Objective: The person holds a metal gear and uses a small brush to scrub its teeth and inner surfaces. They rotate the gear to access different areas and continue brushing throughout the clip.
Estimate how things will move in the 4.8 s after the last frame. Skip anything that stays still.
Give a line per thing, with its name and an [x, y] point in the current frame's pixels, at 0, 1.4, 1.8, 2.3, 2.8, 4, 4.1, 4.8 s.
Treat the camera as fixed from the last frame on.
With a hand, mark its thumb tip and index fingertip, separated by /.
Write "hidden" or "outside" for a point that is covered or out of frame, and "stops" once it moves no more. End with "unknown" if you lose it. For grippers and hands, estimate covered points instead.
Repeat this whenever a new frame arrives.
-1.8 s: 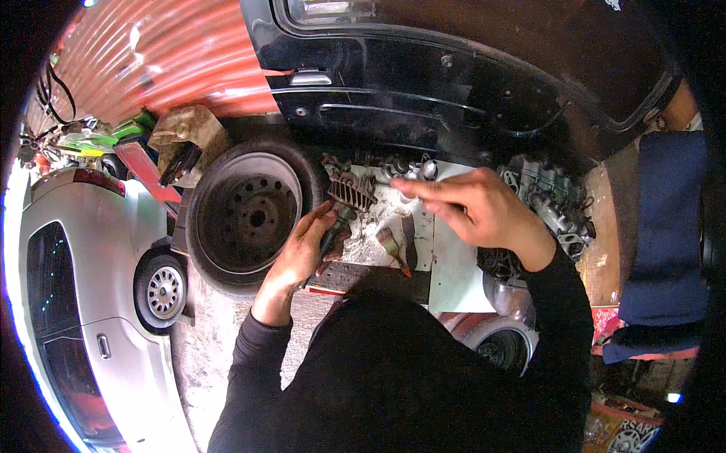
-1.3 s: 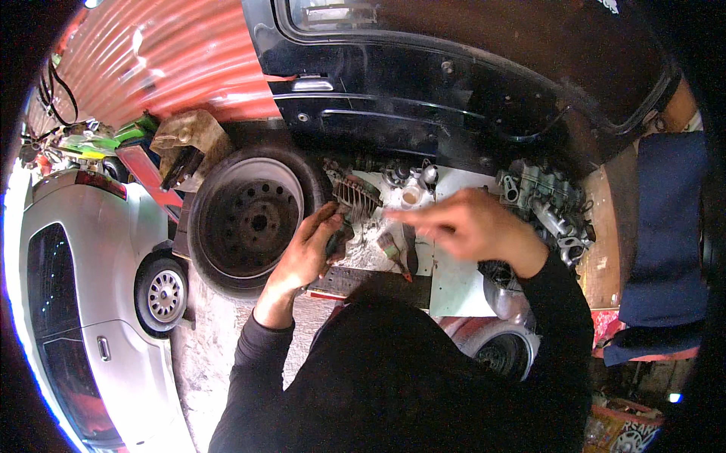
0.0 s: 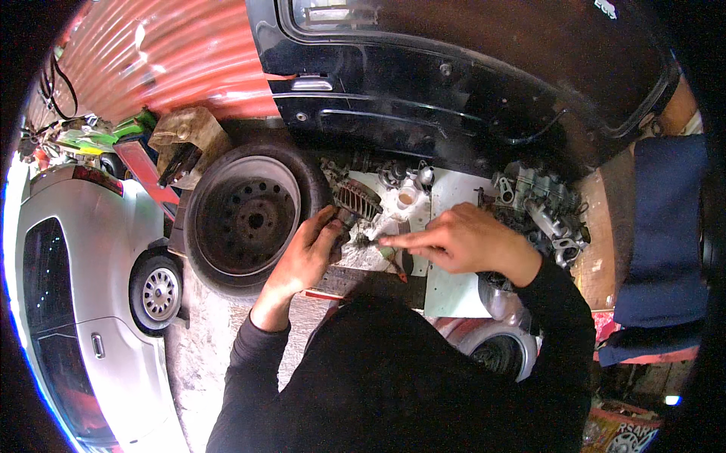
metal gear shaft: [356, 203] [356, 206] [357, 208] [351, 204] [323, 208] [341, 273] [341, 274] [344, 260]
small black-handled wire brush: [377, 241] [372, 236] [394, 180] [378, 226] [410, 193] [374, 264] [372, 263] [348, 249]
left hand: [335, 219]/[335, 209] [343, 240]/[332, 215] [346, 245]/[333, 218] [344, 239]/[333, 213] [329, 236]/[312, 209] [350, 286]/[344, 260] [349, 285]/[342, 261] [329, 264]/[330, 237]
right hand: [425, 238]/[388, 224] [411, 238]/[378, 222] [428, 217]/[394, 198] [425, 237]/[393, 219] [421, 229]/[407, 203] [401, 287]/[373, 262] [403, 284]/[375, 258] [402, 260]/[354, 243]

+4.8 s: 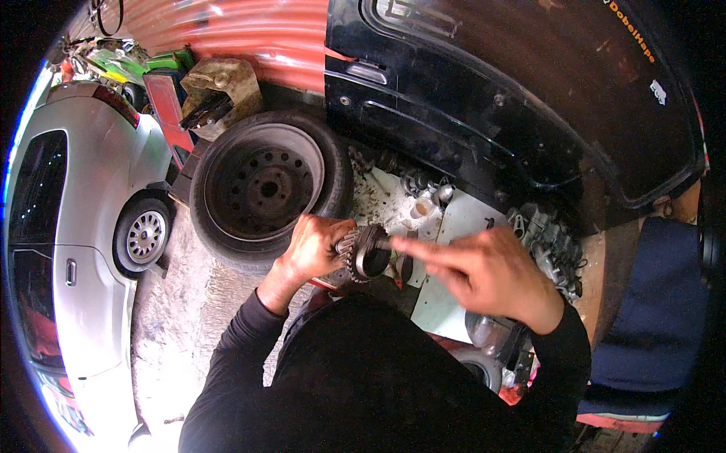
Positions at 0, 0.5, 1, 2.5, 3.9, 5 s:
metal gear shaft: [362, 253] [361, 247] [363, 238] [374, 232] [351, 218] [360, 247]
small black-handled wire brush: [387, 242] [393, 231] [393, 241] [392, 247] [407, 236] [403, 242]
left hand: [345, 252]/[354, 226] [345, 244]/[353, 219] [347, 235]/[353, 212] [355, 234]/[364, 207] [357, 231]/[370, 216] [367, 257]/[363, 237]
right hand: [433, 266]/[396, 238] [434, 262]/[404, 231] [437, 257]/[403, 221] [442, 252]/[406, 222] [414, 261]/[406, 229] [412, 273]/[402, 242]

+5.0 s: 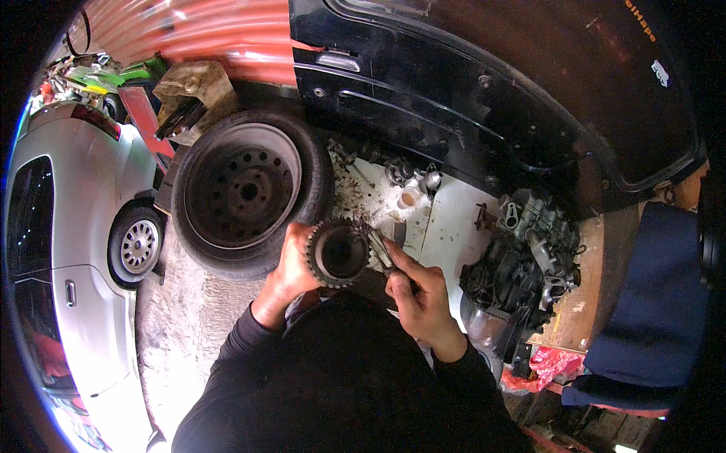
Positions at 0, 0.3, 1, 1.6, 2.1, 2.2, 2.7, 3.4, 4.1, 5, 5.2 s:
metal gear shaft: [338, 253] [332, 249] [341, 241] [342, 234] [313, 207] [321, 212] [344, 229] [330, 243] [348, 264] [351, 259] [352, 260]
small black-handled wire brush: [380, 249] [381, 254] [383, 238] [378, 233] [428, 235] [403, 245] [352, 264] [388, 241] [366, 267] [378, 246] [364, 281]
left hand: [346, 262]/[340, 241] [343, 261]/[337, 238] [347, 254]/[345, 231] [343, 243]/[343, 225] [323, 223]/[332, 205] [329, 231]/[338, 213] [335, 245]/[337, 234] [340, 256]/[344, 238] [337, 272]/[340, 251] [328, 271]/[337, 244] [331, 269]/[342, 244]
right hand: [391, 282]/[379, 248] [389, 283]/[379, 250] [393, 267]/[382, 234] [387, 257]/[376, 223] [426, 268]/[422, 233] [409, 270]/[404, 238] [380, 288]/[367, 259] [399, 267]/[392, 240] [392, 284]/[375, 254] [405, 282]/[377, 254] [402, 299]/[366, 282]

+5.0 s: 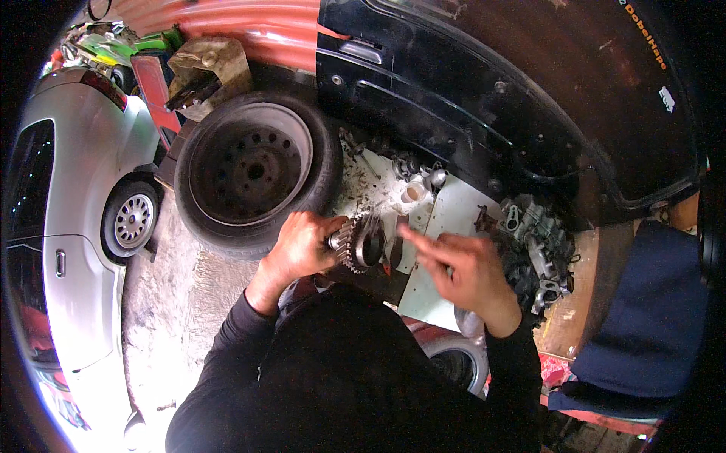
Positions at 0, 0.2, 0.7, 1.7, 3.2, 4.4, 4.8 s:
metal gear shaft: [360, 242] [361, 243] [349, 220] [312, 208] [356, 241] [337, 257] [332, 255]
small black-handled wire brush: [394, 228] [378, 261] [408, 248] [364, 230] [427, 241] [431, 257] [431, 257]
wide dark flat paintbrush: [397, 248] [397, 248] [397, 248] [397, 248] [397, 248] [402, 232] [423, 225]
left hand: [336, 253]/[348, 227] [338, 251]/[352, 227] [352, 241]/[355, 226] [343, 234]/[336, 239] [353, 220]/[353, 216] [338, 264]/[341, 246] [340, 258]/[336, 240]
right hand: [416, 267]/[394, 235] [412, 283]/[381, 262] [430, 273]/[409, 252] [388, 256]/[377, 223] [410, 254]/[410, 254] [387, 250]/[405, 237] [410, 241]/[424, 230]

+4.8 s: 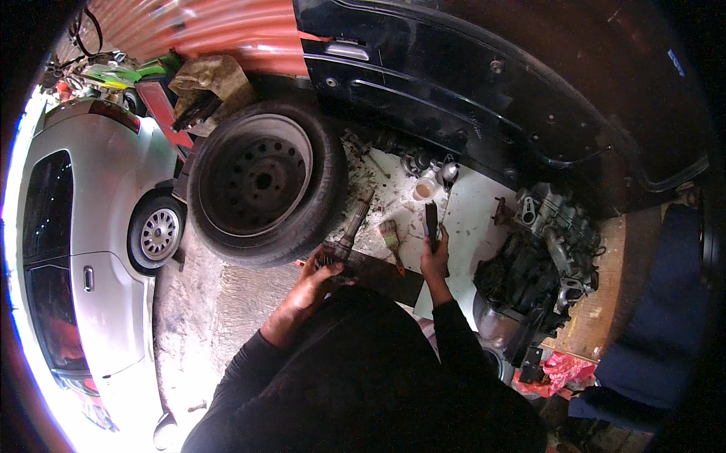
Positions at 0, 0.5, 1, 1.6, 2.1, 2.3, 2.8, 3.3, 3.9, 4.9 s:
metal gear shaft: [332, 260] [343, 247] [340, 240] [339, 249] [334, 247] [329, 249] [314, 243] [310, 244] [332, 261] [333, 228]
small black-handled wire brush: [445, 265] [445, 265] [445, 265] [445, 265] [445, 265] [445, 265] [445, 265] [445, 265] hidden [475, 239]
wide dark flat paintbrush: [431, 223] [372, 235] [380, 226] [417, 232] [411, 243] [396, 245] [352, 233] [457, 250] [418, 230] [393, 241]
left hand: [339, 264]/[338, 245] [343, 253]/[347, 227] [348, 251]/[345, 222] [314, 246]/[341, 225] [348, 267]/[329, 223] [338, 268]/[329, 228] [297, 248]/[314, 207] [284, 223]/[335, 228] [307, 238]/[349, 244] [307, 206]/[348, 218]
right hand: [423, 239]/[439, 227] [399, 258]/[397, 228] [392, 265]/[389, 232] [416, 268]/[425, 230] [408, 281]/[417, 234] [391, 285]/[403, 242] [370, 278]/[365, 248] [447, 268]/[455, 255] [415, 246]/[418, 235] [454, 261]/[458, 249]

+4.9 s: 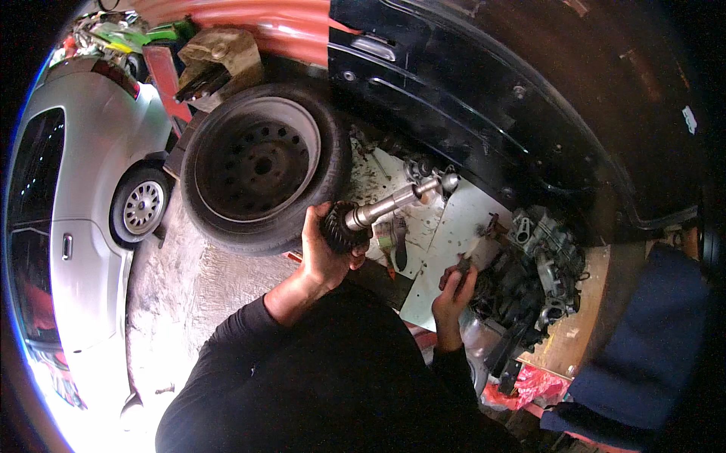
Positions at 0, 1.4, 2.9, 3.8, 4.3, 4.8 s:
metal gear shaft: [344, 225] [347, 195] [339, 195] [350, 201] [343, 201] [348, 208]
small black-handled wire brush: [472, 251] [386, 218] [425, 221] [393, 239] [372, 232] [386, 244]
left hand: [320, 199]/[360, 217] [318, 178]/[341, 174] [308, 162]/[361, 173] [322, 171]/[372, 180] [315, 173]/[365, 180] [316, 177]/[375, 182]
right hand: [450, 270]/[454, 259] [400, 256]/[395, 227] [424, 253]/[430, 221] [406, 274]/[401, 241] [405, 267]/[384, 243] [409, 276]/[397, 249]

